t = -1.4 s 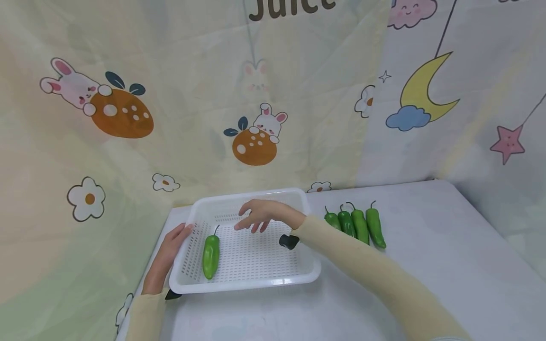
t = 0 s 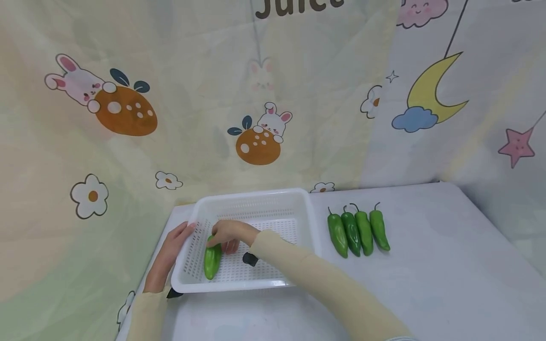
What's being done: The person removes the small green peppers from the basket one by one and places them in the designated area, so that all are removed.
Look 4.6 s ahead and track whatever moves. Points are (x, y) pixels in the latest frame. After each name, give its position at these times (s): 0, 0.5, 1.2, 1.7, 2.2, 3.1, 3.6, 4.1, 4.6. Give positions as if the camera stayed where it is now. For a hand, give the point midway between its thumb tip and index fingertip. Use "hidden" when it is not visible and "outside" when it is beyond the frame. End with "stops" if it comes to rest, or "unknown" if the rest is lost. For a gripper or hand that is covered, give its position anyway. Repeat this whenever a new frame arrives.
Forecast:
small green pepper: (212, 258) (212, 257) (212, 259) (214, 258) (217, 257) (226, 247) (239, 242) (250, 241) (263, 235)
right hand: (211, 243) (210, 247) (208, 246) (208, 246) (212, 244) (221, 234) (234, 229) (246, 228) (258, 221)

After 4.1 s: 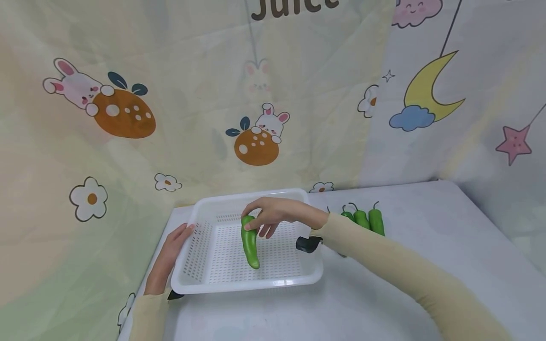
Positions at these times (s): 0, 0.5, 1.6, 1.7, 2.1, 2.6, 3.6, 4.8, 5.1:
small green pepper: (249, 242) (261, 235) (291, 231) (294, 230) (304, 228) (319, 225) (350, 227) (379, 225) (385, 225)
right hand: (245, 228) (257, 221) (287, 214) (291, 213) (302, 210) (317, 207) (348, 209) (381, 208) (387, 208)

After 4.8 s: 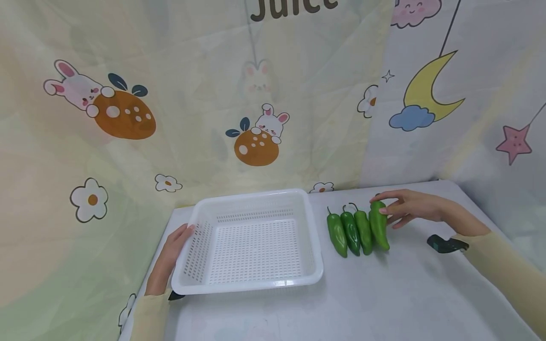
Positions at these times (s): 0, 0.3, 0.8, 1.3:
small green pepper: (379, 225) (385, 225) (394, 226) (394, 228)
right hand: (381, 208) (387, 208) (393, 211) (392, 215)

